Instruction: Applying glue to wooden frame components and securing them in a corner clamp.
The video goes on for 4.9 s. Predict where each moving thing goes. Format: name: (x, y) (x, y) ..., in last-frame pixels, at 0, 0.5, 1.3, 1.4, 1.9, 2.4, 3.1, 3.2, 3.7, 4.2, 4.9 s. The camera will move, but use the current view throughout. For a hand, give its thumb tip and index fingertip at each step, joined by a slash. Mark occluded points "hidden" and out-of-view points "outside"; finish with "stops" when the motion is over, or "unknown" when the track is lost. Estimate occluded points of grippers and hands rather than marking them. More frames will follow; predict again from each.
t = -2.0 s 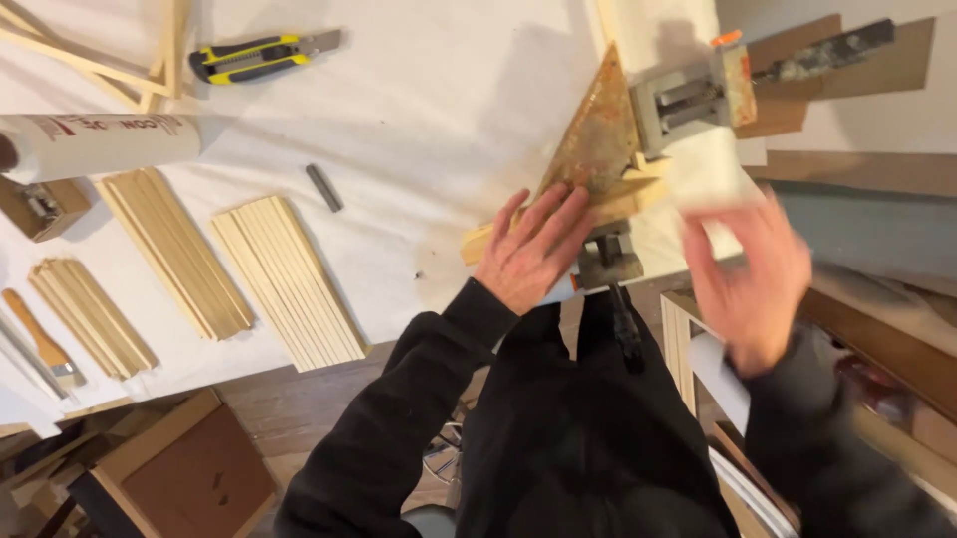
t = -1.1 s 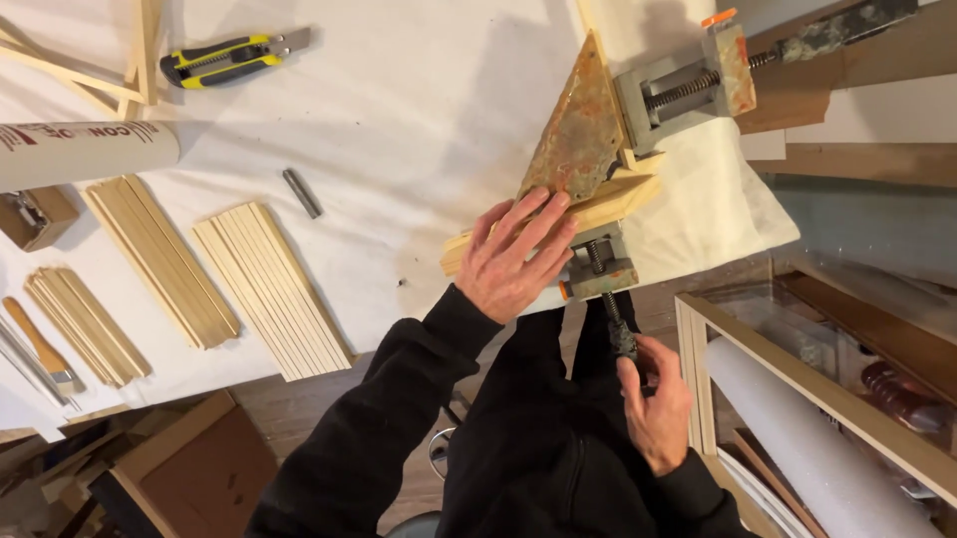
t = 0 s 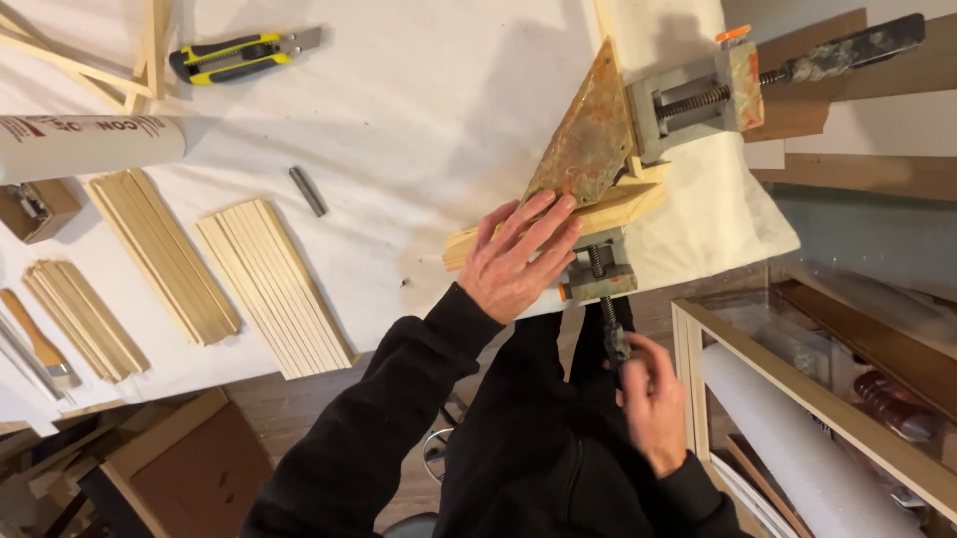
black clamp screw handle: (855, 49) (855, 49) (855, 49) (855, 49) hidden hidden (813, 44) (813, 62) (812, 52) (803, 53) (801, 59)
left hand: (563, 253)/(572, 222) (563, 252)/(571, 220) (563, 251)/(571, 219) (578, 252)/(578, 217) (633, 230)/(641, 161) (625, 217)/(631, 163) (617, 209)/(628, 157) (620, 212)/(629, 157) (615, 218)/(620, 162) stops
right hand: (632, 358)/(612, 346) (629, 345)/(589, 356) (631, 347)/(604, 341) (661, 324)/(644, 313) outside outside (820, 63)/(800, 43) (816, 51)/(809, 58) (810, 43)/(798, 60) (799, 33)/(791, 53) (788, 42)/(783, 63)

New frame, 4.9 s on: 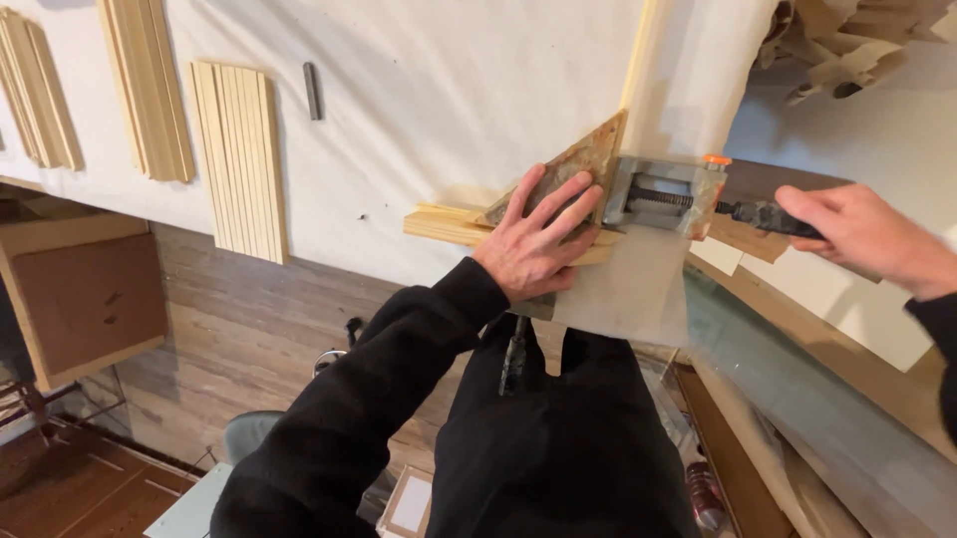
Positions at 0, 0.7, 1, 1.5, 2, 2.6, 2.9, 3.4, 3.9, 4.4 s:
black clamp screw handle: (511, 366) (511, 366) (511, 366) (535, 379) (552, 404) stops
black clamp screw handle: (783, 220) (766, 209) (821, 254) (821, 254) (821, 254) (821, 254) hidden hidden hidden hidden
thin wooden frame strip: (467, 214) (467, 214) hidden hidden hidden (479, 243) stops
left hand: (564, 273)/(589, 231) (568, 276)/(593, 236) (568, 279)/(598, 236) (575, 285)/(604, 242) (571, 272)/(604, 245) (457, 237)/(476, 229) (459, 237)/(477, 228) (463, 231)/(480, 226) stops
right hand: (787, 197)/(776, 212) (754, 221)/(781, 220) (686, 343)/(679, 339) (530, 369)/(529, 376) (520, 345)/(600, 351) (523, 294)/(610, 280) (528, 297)/(600, 281) (531, 291)/(591, 275) (532, 295)/(583, 278) (527, 297)/(579, 279)

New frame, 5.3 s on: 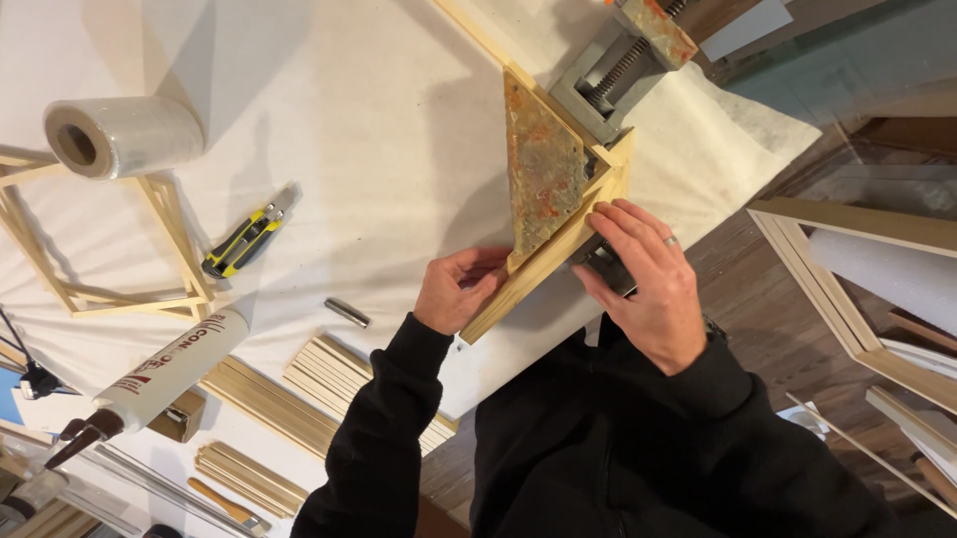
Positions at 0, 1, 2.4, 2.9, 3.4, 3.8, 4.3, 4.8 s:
thin wooden frame strip: (516, 265) (511, 285) (491, 288) (488, 291) (491, 284) (493, 281) (495, 283) (500, 280)
left hand: (498, 277)/(508, 253) (499, 286)/(504, 261) (485, 289)/(487, 265) stops
right hand: (583, 269)/(598, 213) (668, 186)/(665, 175) (653, 150)/(664, 117) (731, 309)/(730, 296) (500, 332)/(509, 292) (506, 313)/(508, 288) (508, 311)/(512, 286) (655, 348)/(685, 316)

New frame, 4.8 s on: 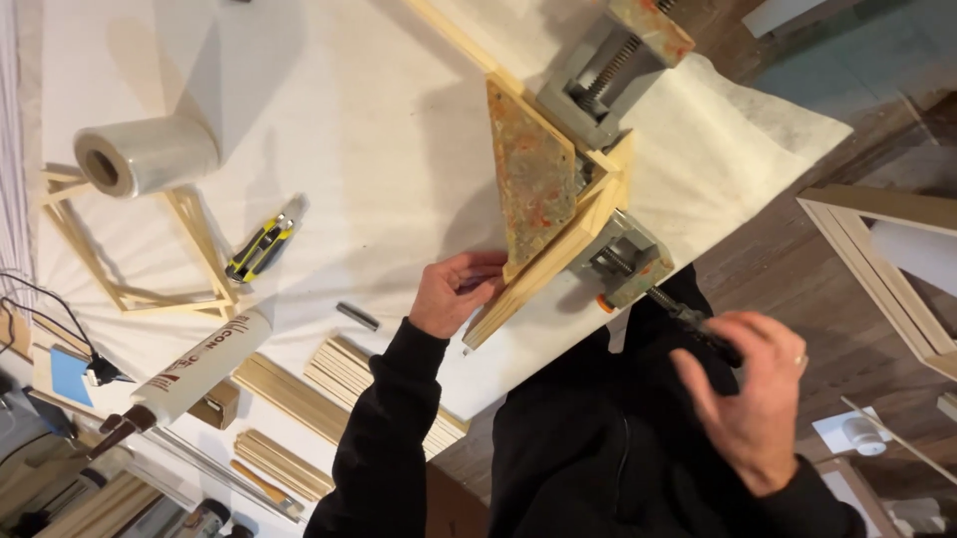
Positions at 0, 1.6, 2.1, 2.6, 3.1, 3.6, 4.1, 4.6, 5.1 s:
black clamp screw handle: (710, 335) (704, 324) (708, 334) (708, 339) (704, 330) (682, 322) (737, 309) stops
right hand: (666, 352)/(698, 319) (517, 304)/(525, 278) (700, 350)/(721, 315) (730, 327)/(698, 338) (725, 322)/(689, 344) (656, 313)/(682, 320) (606, 168)/(661, 174) (648, 182)/(651, 132) (624, 150)/(637, 121)

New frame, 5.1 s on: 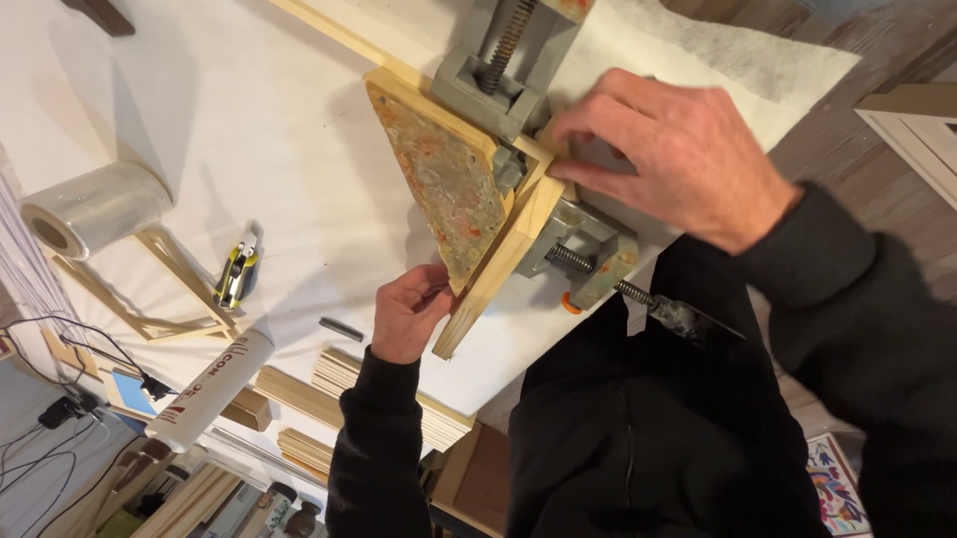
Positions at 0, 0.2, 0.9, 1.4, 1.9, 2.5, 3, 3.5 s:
black clamp screw handle: (697, 324) (697, 324) (697, 324) (686, 310) (690, 300) (673, 329) (690, 331) (680, 301)
thin wooden frame strip: (459, 291) (457, 293) (501, 287) stops
left hand: (452, 293)/(457, 271) (450, 295)/(454, 275) (724, 415)/(712, 375) (718, 271)/(736, 302) (698, 266)/(714, 280) (703, 309)/(662, 301) (616, 366)/(597, 355) (722, 260)/(714, 279)
right hand: (565, 166)/(575, 132) (564, 158)/(553, 123) outside outside outside outside (817, 241)/(802, 216) outside

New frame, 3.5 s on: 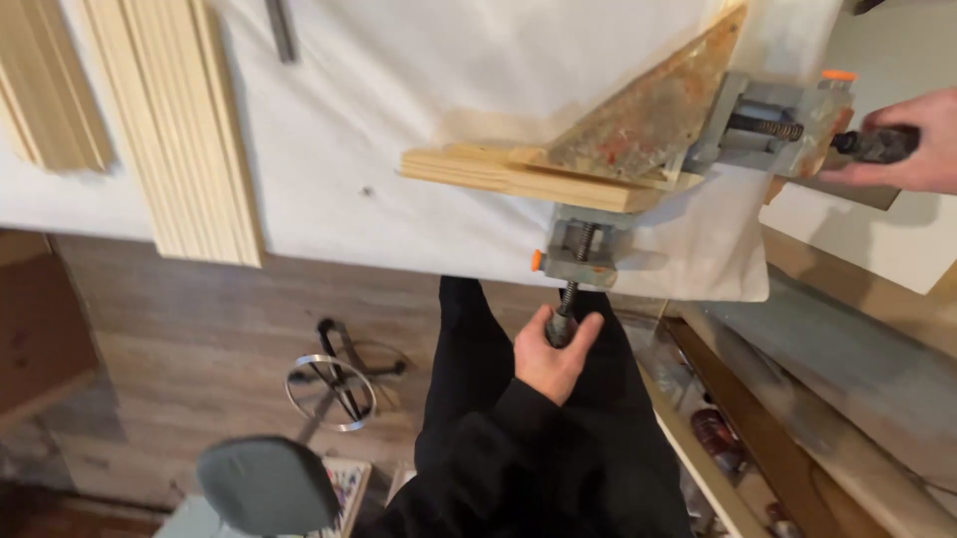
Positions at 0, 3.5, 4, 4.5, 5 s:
black clamp screw handle: (561, 327) (632, 325) stops
thin wooden frame strip: (526, 157) (545, 157) stops
left hand: (601, 322)/(571, 331) (508, 150)/(519, 146) (507, 150)/(520, 148) (513, 144)/(530, 140) (514, 140)/(528, 136)
right hand: (840, 182)/(870, 167) (819, 184)/(828, 175) unknown

